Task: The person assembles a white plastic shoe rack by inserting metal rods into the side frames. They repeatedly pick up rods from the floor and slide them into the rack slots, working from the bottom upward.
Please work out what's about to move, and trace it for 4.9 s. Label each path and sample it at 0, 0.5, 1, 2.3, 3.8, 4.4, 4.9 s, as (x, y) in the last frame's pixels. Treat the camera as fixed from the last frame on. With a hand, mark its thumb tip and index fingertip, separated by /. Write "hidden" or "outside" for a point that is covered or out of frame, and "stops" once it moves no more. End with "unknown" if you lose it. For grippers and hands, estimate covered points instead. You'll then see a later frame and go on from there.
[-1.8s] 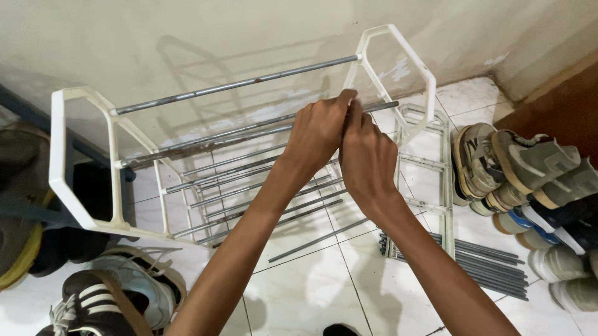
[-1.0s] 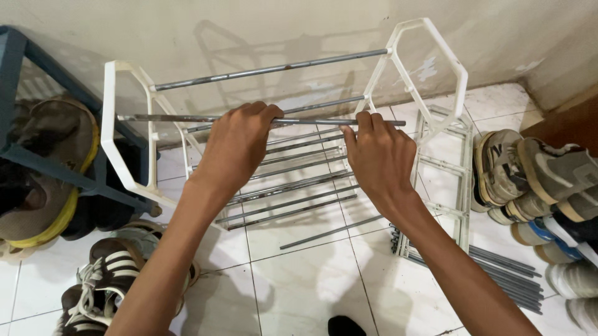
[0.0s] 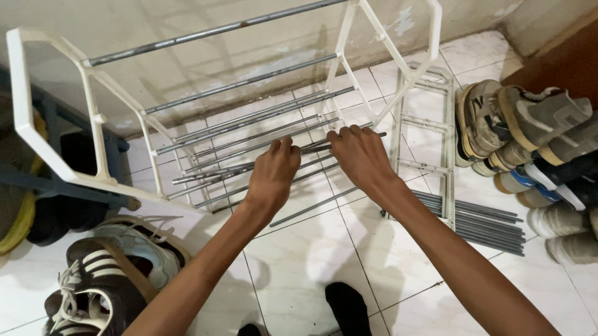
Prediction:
gray metal rod: (278, 158) (265, 144) (253, 132) (306, 186) (329, 200) (327, 197) (316, 209)
left hand: (280, 169)/(288, 161) (263, 154)/(273, 143) (253, 142)/(263, 128) (301, 190)/(306, 183) (322, 204)/(326, 199) (313, 203)/(315, 193) (284, 194)/(287, 181)
right hand: (336, 151)/(338, 143) (321, 137)/(325, 130) (307, 126)/(309, 114) (347, 182)/(342, 176) (349, 195)/(347, 191) (339, 190)/(337, 187) (297, 173)/(298, 170)

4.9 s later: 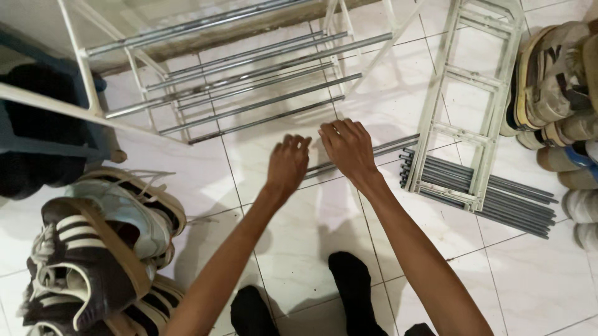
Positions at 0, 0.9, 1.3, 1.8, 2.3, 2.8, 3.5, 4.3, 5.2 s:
gray metal rod: hidden outside outside outside outside outside (2, 40) outside (32, 57)
white plastic shoe rack with metal rods: (229, 51) (229, 51) (229, 51) (229, 51) (229, 51) (245, 85) (257, 116) (261, 122) (266, 123)
left hand: (303, 153)/(308, 139) (154, 141)/(148, 126) (95, 150)/(68, 139) (87, 148)/(73, 151) (82, 136)/(56, 141) outside (19, 149)/outside (20, 132)/outside (27, 139)/outside
right hand: (322, 131)/(324, 129) (166, 109)/(174, 107) (129, 134)/(118, 117) (119, 144)/(118, 139) (125, 195)/(112, 168) (33, 66)/(35, 57) outside outside outside

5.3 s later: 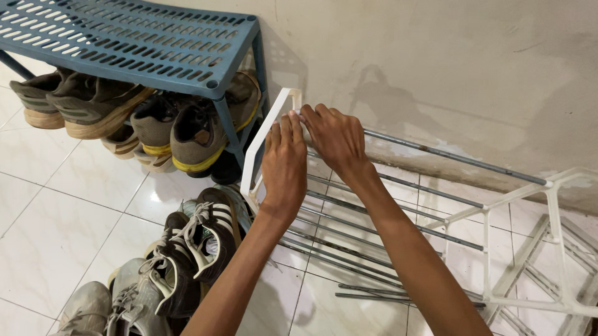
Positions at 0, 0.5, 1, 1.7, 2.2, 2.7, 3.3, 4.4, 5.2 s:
gray metal rod: (422, 147) (417, 146) (415, 143) (402, 140) (395, 137) (409, 138) (414, 139) (421, 140) (426, 142)
white plastic shoe rack with metal rods: (397, 217) (392, 214) (392, 214) (383, 211) (380, 208) (389, 206) (391, 208) (394, 207) (399, 210)

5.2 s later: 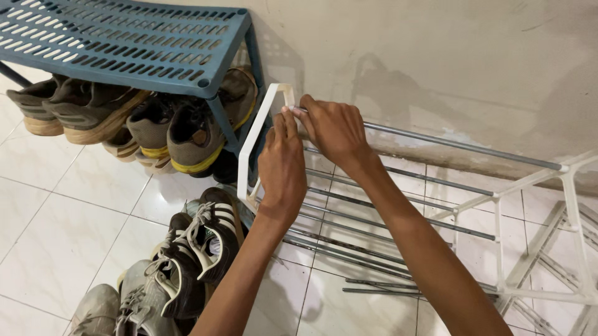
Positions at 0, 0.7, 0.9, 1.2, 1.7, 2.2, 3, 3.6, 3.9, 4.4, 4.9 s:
gray metal rod: (426, 138) (425, 146) (424, 147) (420, 138) (416, 132) (422, 136) (410, 142) (419, 139) (411, 142) stops
white plastic shoe rack with metal rods: (400, 210) (396, 211) (392, 210) (393, 202) (391, 198) (401, 200) (406, 202) stops
left hand: (286, 154)/(282, 108) (287, 143)/(281, 104) (286, 137)/(279, 103) (292, 132)/(291, 101) (394, 141)/(403, 117) (509, 166)/(541, 150) (540, 165)/(576, 159) (572, 169)/(581, 163) (547, 166)/(577, 163) (563, 167)/(567, 164) (566, 171)/(571, 167)
right hand: (293, 111)/(305, 110) (299, 124)/(299, 117) (296, 132)/(304, 122) (328, 128)/(337, 121) (429, 139)/(437, 118) (545, 191)/(596, 167) (569, 218)/outside (554, 205)/(593, 179) (548, 207)/(595, 179) (548, 207)/(594, 180) (561, 215)/(590, 186)

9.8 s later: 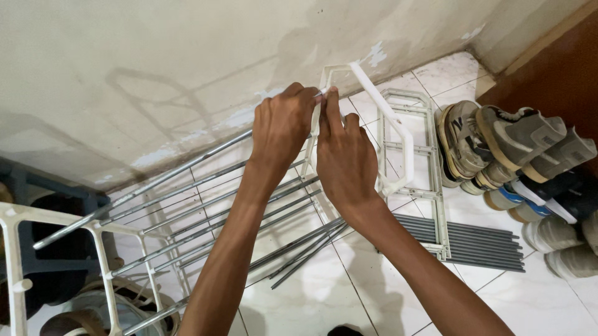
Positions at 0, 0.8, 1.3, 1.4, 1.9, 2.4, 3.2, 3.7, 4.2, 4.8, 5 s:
gray metal rod: (185, 165) (194, 172) (216, 179) (210, 183) (186, 186) (168, 195) (165, 242) (152, 225) (138, 197) (135, 165) (133, 167)
left hand: (313, 97)/(314, 97) (310, 100)/(310, 99) (306, 95)/(305, 101) (308, 98)/(303, 105) (281, 137)/(286, 133) (247, 175)/(249, 173) (205, 220)/(212, 211) (191, 211)/(198, 207) (178, 181)/(187, 176) (174, 145)/(180, 143) (175, 148)/(180, 140)
right hand: (335, 144)/(332, 104) (336, 145)/(333, 103) (332, 144)/(332, 100) (318, 141)/(328, 101) (291, 145)/(287, 120) (298, 164)/(288, 151) (268, 205)/(253, 183) (263, 188)/(249, 178) (246, 158)/(236, 151) (242, 131)/(225, 124) (242, 136)/(222, 122)

